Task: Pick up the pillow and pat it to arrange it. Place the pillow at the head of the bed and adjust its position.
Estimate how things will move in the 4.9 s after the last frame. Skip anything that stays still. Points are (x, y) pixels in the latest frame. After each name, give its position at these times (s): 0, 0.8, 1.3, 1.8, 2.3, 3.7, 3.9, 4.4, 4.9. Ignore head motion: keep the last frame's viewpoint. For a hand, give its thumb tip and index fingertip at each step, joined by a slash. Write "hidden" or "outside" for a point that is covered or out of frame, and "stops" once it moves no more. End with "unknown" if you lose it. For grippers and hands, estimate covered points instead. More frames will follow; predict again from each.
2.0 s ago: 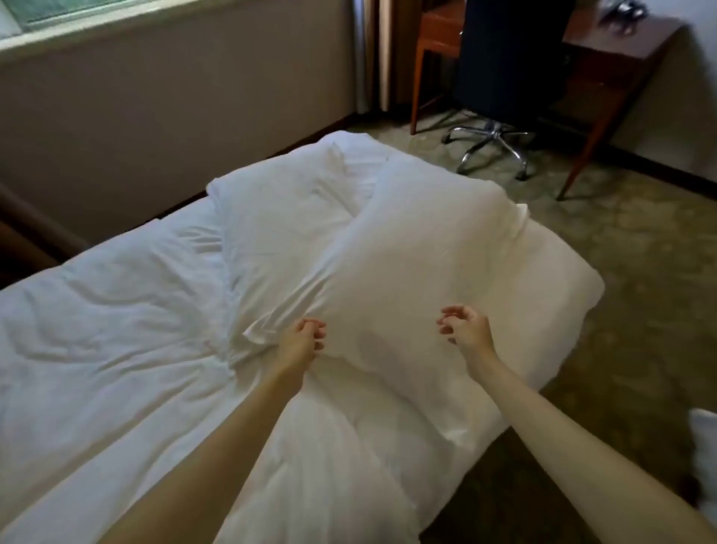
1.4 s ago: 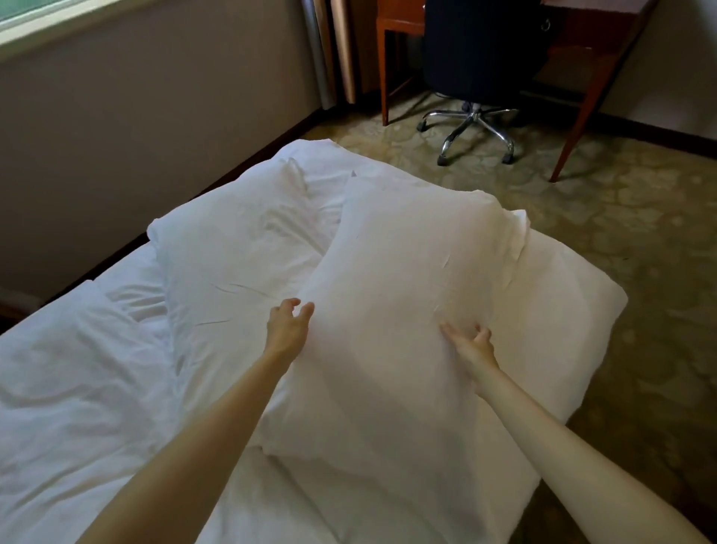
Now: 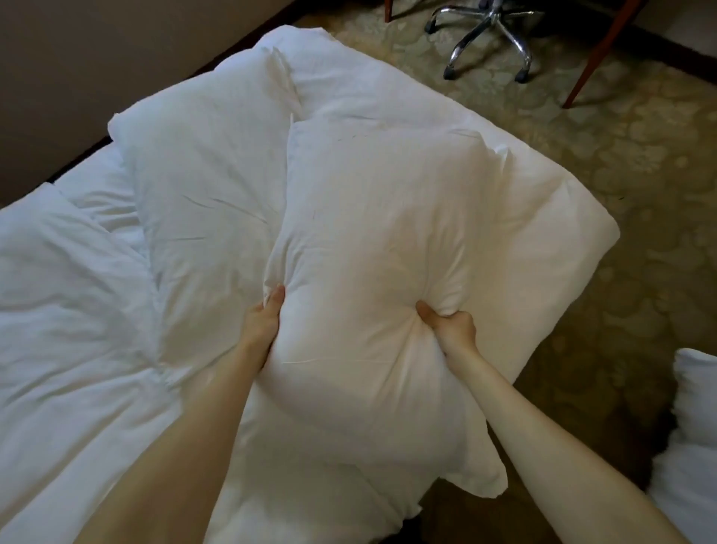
plump white pillow: (375, 297) (200, 457) outside outside outside outside outside outside outside
left hand: (282, 285)/(287, 301) outside outside outside outside outside outside outside unknown
right hand: (415, 302)/(424, 319) (274, 385)/(304, 419) outside outside outside outside outside outside outside

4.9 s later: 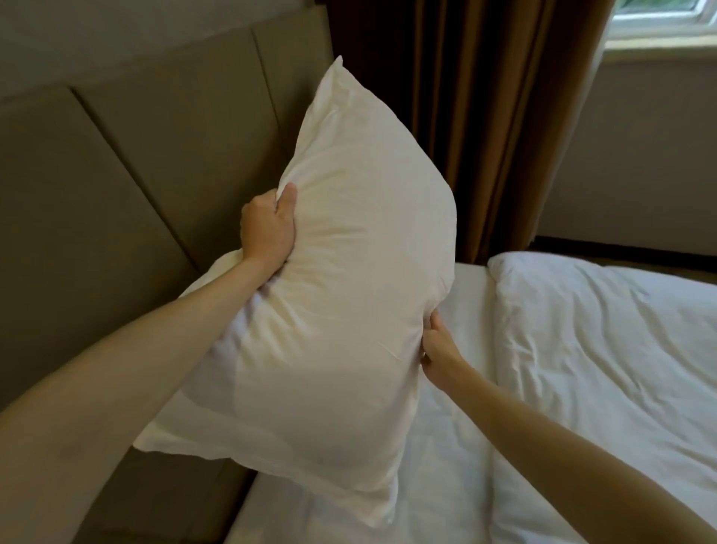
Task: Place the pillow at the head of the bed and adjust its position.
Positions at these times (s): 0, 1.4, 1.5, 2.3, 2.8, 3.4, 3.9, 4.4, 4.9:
plump white pillow: (342, 303) (354, 307) (345, 312) (345, 309) (344, 298) (350, 305) (348, 305) (345, 326) (338, 321)
left hand: (289, 183)/(283, 219) (317, 293)/(309, 288) (302, 302)/(294, 297) (247, 366)/(229, 353) (220, 294)/(213, 298) (235, 361)/(220, 350) (290, 314)/(279, 296) (324, 292)/(309, 284) (316, 265)/(314, 262)
right hand: (416, 317)/(415, 295) (443, 351)/(431, 342) (446, 353)/(434, 342) (450, 359)/(429, 351) (396, 388)/(384, 379) (383, 402)/(375, 394) (386, 361)/(394, 352) (390, 325)/(414, 333) (379, 308)/(378, 309)

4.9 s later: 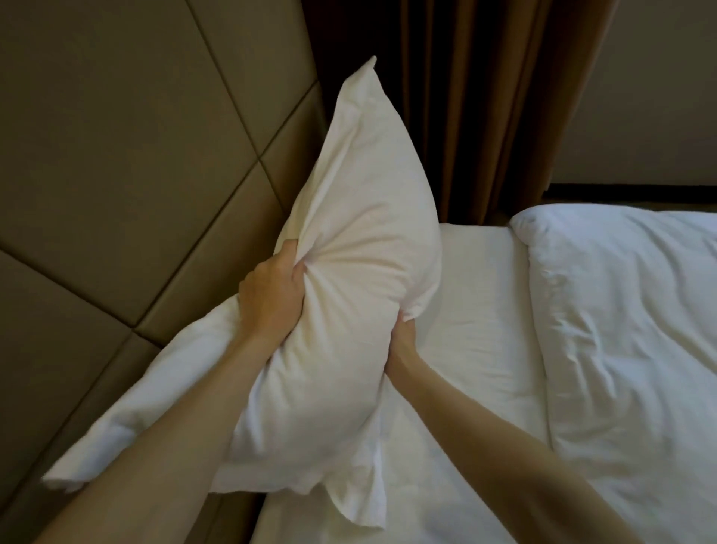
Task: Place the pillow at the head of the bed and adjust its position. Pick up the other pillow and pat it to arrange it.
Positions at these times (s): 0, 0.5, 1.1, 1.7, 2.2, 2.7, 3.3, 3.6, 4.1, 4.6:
plump white pillow: (336, 308) (348, 251) (358, 284) (350, 292) (353, 268) stops
left hand: (295, 254)/(293, 250) (296, 173)/(303, 162) (302, 282)/(286, 279) (264, 320)/(259, 289) (332, 394)/(360, 398) outside unknown
right hand: (390, 300)/(387, 299) (405, 238)/(400, 258) (379, 358)/(401, 324) (405, 363)/(400, 346) (571, 455)/(546, 449) unknown

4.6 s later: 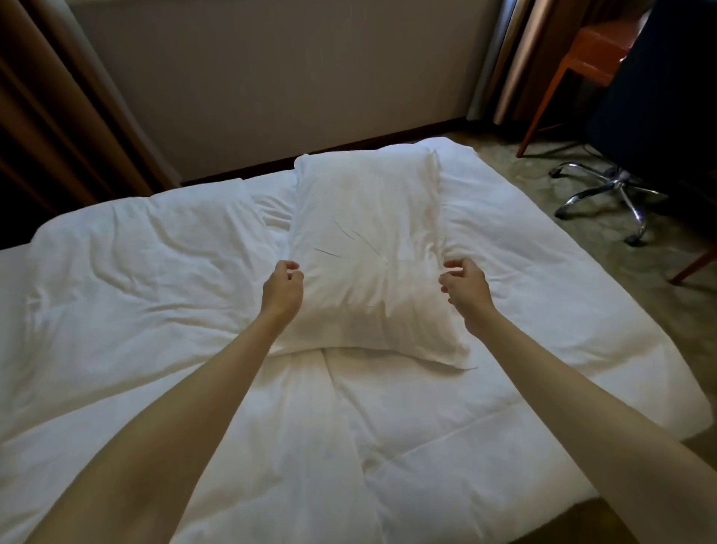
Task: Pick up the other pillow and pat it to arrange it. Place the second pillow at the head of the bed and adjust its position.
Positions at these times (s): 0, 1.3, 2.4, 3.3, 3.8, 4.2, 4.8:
flatter white pillow: (367, 256) (369, 306) (274, 466) (260, 458) outside outside outside
left hand: (295, 271)/(298, 266) (295, 323)/(298, 341) (162, 454)/(163, 457) (217, 391)/(208, 377) outside outside outside
right hand: (443, 278)/(443, 266) (421, 327)/(434, 330) (346, 471)/(382, 459) (332, 407)/(360, 390) (80, 473)/(151, 418) outside outside

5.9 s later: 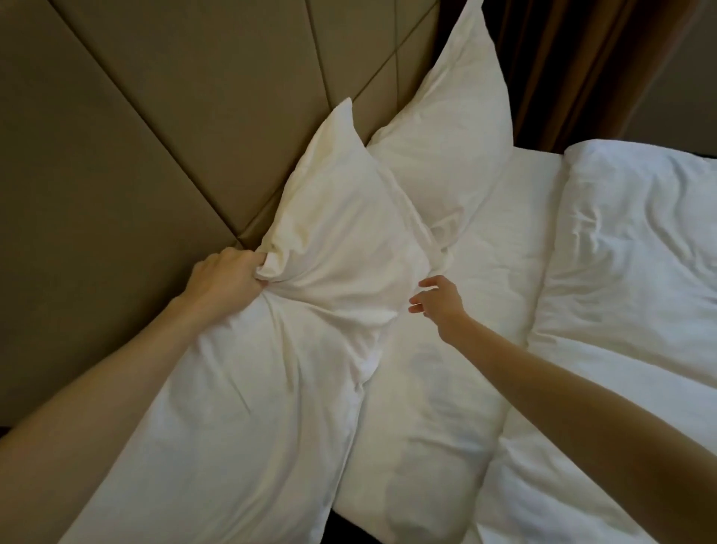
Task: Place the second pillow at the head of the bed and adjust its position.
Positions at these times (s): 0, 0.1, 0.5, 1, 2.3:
flatter white pillow: (274, 353) (278, 355) (271, 376) (268, 360) (288, 336)
left hand: (269, 271)/(268, 265) (270, 282)/(261, 269) (297, 329)/(284, 296) (246, 296)/(246, 265) (309, 272)/(298, 243)
right hand: (424, 301)/(419, 289) (418, 305)/(414, 293) (343, 249)/(373, 240) (340, 229)/(343, 229) (403, 259)/(399, 252)

